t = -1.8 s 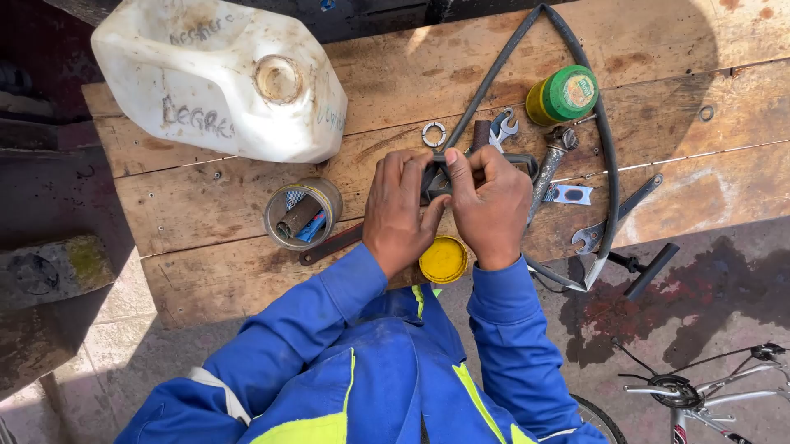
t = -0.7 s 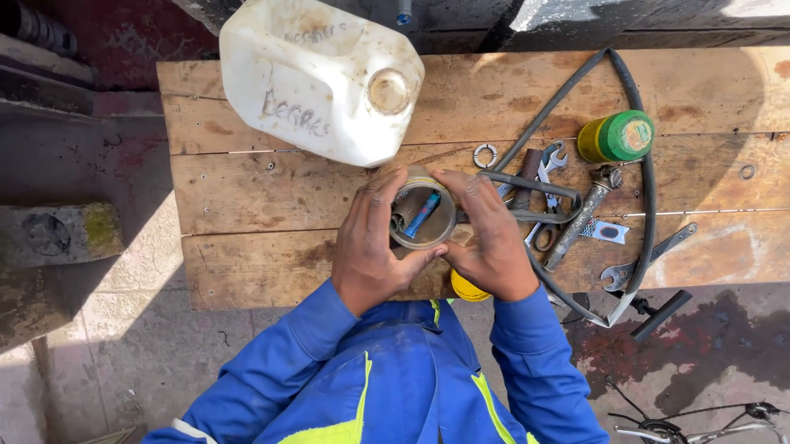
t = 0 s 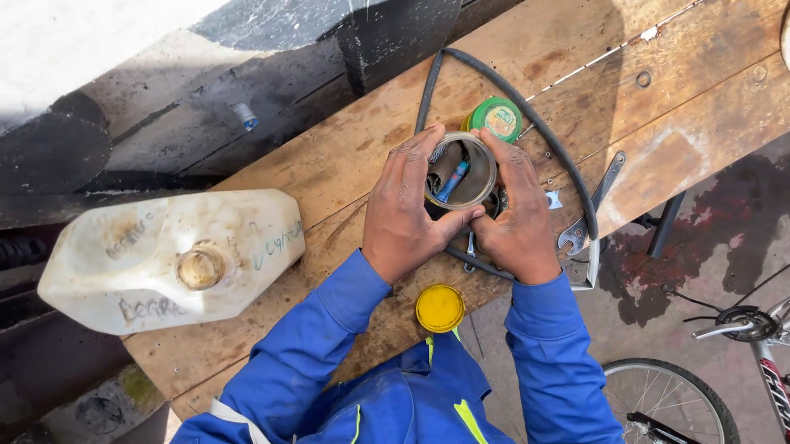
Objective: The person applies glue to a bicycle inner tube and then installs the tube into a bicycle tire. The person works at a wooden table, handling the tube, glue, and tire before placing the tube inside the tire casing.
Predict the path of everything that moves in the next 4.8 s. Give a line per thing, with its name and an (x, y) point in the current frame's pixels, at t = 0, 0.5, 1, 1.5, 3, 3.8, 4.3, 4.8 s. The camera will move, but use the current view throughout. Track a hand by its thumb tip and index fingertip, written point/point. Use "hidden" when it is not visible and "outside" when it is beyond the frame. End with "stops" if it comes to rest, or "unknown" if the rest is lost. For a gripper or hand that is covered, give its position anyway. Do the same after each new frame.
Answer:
clear plastic jar of small parts: (459, 173) (486, 172) (475, 178) (467, 188) (492, 210) (372, 153) (368, 162) (368, 162)
blue glue tube: (453, 181) (476, 174) (472, 178) hidden (537, 220) (491, 213) (496, 213) (501, 253)
small glue cap: hidden hidden hidden hidden (495, 188) (488, 180) (508, 193) (496, 239)
left hand: (482, 206)/(443, 129) (508, 205)/(489, 130) (485, 201)/(479, 139) (476, 211)/(475, 157) (534, 265)/(489, 174) (411, 174)/(336, 128) (499, 253)/(488, 182) (500, 253)/(497, 240)
right hand: (472, 202)/(486, 128) (504, 202)/(528, 139) (471, 241)/(457, 204) (464, 243)/(446, 210) (566, 246)/(575, 235) (496, 235)/(494, 215) (491, 242)/(497, 226) (511, 271)/(513, 254)

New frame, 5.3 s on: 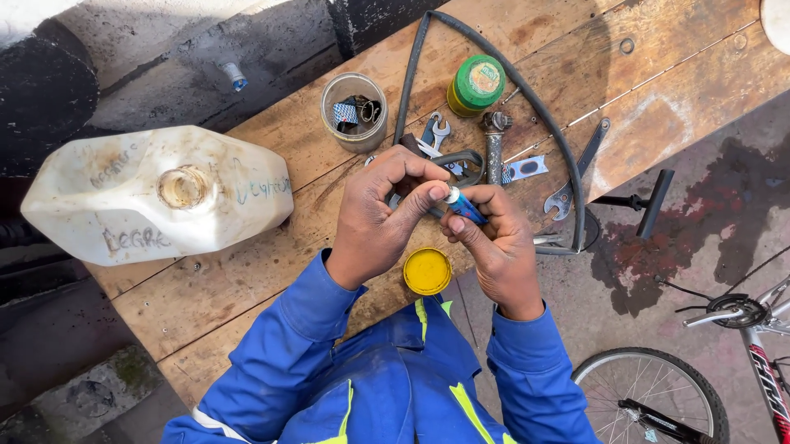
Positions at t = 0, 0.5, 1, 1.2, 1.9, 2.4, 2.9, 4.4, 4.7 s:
black bicycle inner tube: (459, 160) (459, 160) (459, 160) (459, 160) (459, 160) (410, 187) (435, 173) (445, 177) (434, 202)
blue glue tube: (467, 208) (454, 229) (501, 209) (494, 203) (486, 204) (470, 199) (479, 201) (498, 189) (507, 185)
small glue cap: (446, 192) (410, 194) (347, 204) hidden hidden hidden (348, 169) stops
left hand: (446, 181)/(448, 175) (395, 186)/(415, 181) (339, 208)/(343, 194) (339, 211)/(355, 206) (350, 195)/(353, 189) (403, 186)/(395, 160) (423, 198)/(418, 170) (440, 198)/(449, 178) (446, 230)/(454, 196)
right hand: (453, 216)/(454, 198) (443, 241)/(441, 224) (482, 220)/(487, 206) (478, 218)/(482, 201) (464, 215)/(471, 208) (437, 202)/(451, 206) (444, 199)/(462, 202) (464, 187)/(474, 195) (468, 182)/(481, 191)

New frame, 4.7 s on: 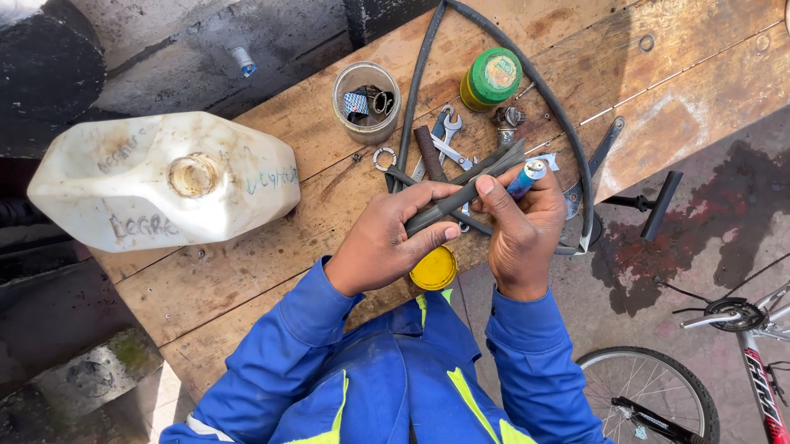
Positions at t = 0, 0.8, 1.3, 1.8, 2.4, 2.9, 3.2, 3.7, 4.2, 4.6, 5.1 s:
black bicycle inner tube: (459, 197) (468, 221) (472, 199) (486, 230) (477, 239) (464, 213) (463, 213) (460, 212) (461, 214) stops
blue glue tube: (523, 181) (527, 180) (524, 201) (539, 191) (555, 191) (549, 196) (513, 216) (523, 226) (517, 220) (518, 233) (511, 246)
left hand: (460, 225)/(469, 191) (450, 246)/(480, 225) (447, 228)/(474, 199) (461, 259)/(494, 225) (481, 283)/(500, 228) (441, 250)/(472, 215) (440, 247)/(470, 214) (436, 243)/(467, 211) (435, 248)/(467, 216) (443, 259)/(466, 220) (445, 257)/(472, 219)
right hand: (483, 177)/(496, 186) (480, 181)/(498, 190) (533, 221)/(545, 200) (515, 198)/(487, 198) (501, 186)/(506, 195) (503, 202)/(515, 197) (531, 237)/(529, 218) (532, 229)/(528, 211) (551, 212)/(520, 197) (545, 228)/(522, 214) (522, 242)/(516, 227)

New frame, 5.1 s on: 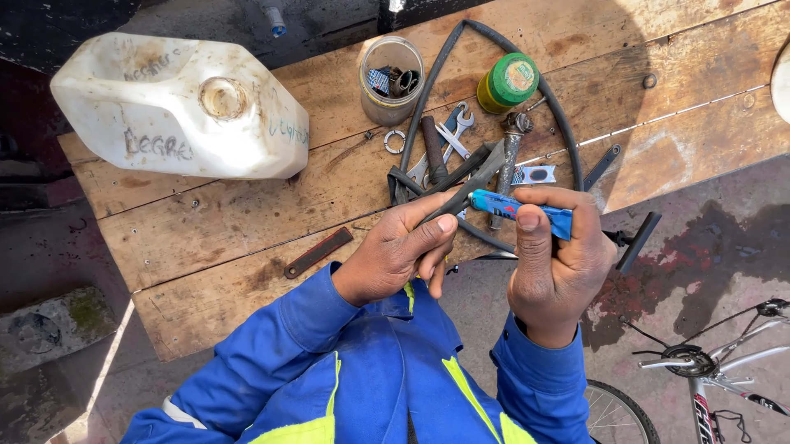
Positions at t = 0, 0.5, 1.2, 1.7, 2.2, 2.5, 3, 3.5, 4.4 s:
black bicycle inner tube: (475, 183) (474, 179) (469, 179) (465, 178) (463, 183) stops
blue glue tube: (518, 211) (509, 203) (498, 199) (510, 191) (521, 190) stops
right hand: (530, 206)/(524, 196) (517, 199)/(507, 194) (500, 189)/(493, 186) (501, 178)/(494, 171) (515, 170)/(506, 172) (516, 171)/(508, 169) (491, 184)/(514, 176) (503, 173)/(500, 167) (501, 171)/(517, 181)

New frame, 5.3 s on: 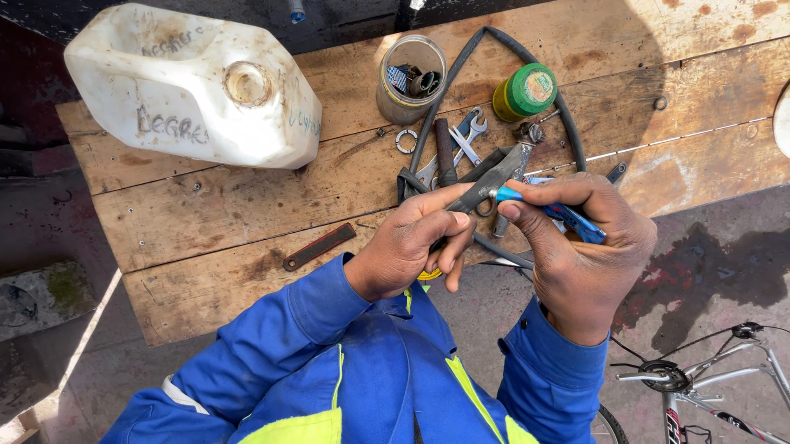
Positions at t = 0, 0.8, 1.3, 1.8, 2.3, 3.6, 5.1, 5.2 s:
black bicycle inner tube: (484, 189) (485, 188) (474, 178) (459, 176) (451, 172) (451, 169) (442, 169) (442, 168)
blue glue tube: (549, 210) (559, 212) (514, 212) (484, 191) (488, 181) (478, 184) (464, 197) (457, 198)
left hand: (465, 220)/(502, 201) (467, 220)/(502, 207) (458, 215)/(494, 190) (442, 205)/(460, 170) (427, 201)/(455, 164) (428, 203)/(458, 166) (422, 194)/(451, 164) (426, 193)/(454, 169)
right hand: (500, 196)/(528, 194) (514, 193)/(536, 196) (496, 203)/(503, 179) (480, 197)/(478, 198) (493, 182)/(491, 195) (478, 178)/(462, 199) (467, 193)/(435, 177) (457, 193)/(431, 185)

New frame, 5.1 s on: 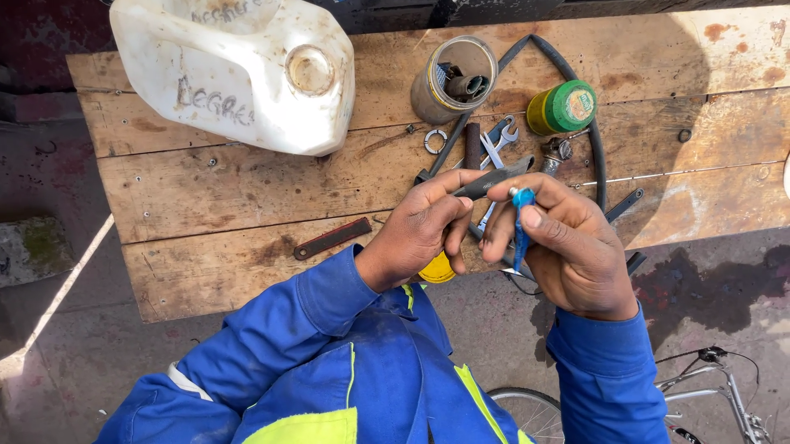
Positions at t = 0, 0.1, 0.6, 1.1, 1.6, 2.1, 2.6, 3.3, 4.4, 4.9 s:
black bicycle inner tube: (488, 183) (487, 182) (486, 177) (481, 173) (480, 168) (481, 166) (487, 174) (472, 162) (503, 193) (502, 196)
blue glue tube: (521, 220) (514, 220) (526, 205) (508, 189) (518, 193) (524, 207) (533, 208) (560, 239) (577, 280) (583, 279)
left hand: (465, 206)/(495, 178) (468, 205)/(497, 184) (463, 198)/(491, 178) (456, 198)/(487, 172) (455, 196)/(484, 164) (461, 194)/(491, 155) (465, 202)/(495, 165) (494, 219)/(480, 145) (516, 234)/(505, 178) (505, 225)/(498, 183)
right hand: (526, 216)/(490, 194) (518, 216)/(485, 201) (512, 207)/(508, 213) (506, 191)/(486, 189) (524, 192)/(496, 196) (485, 188)/(491, 177) (495, 190)/(497, 191) (517, 222)/(525, 190) (545, 249)/(545, 245) (552, 249)/(551, 244)

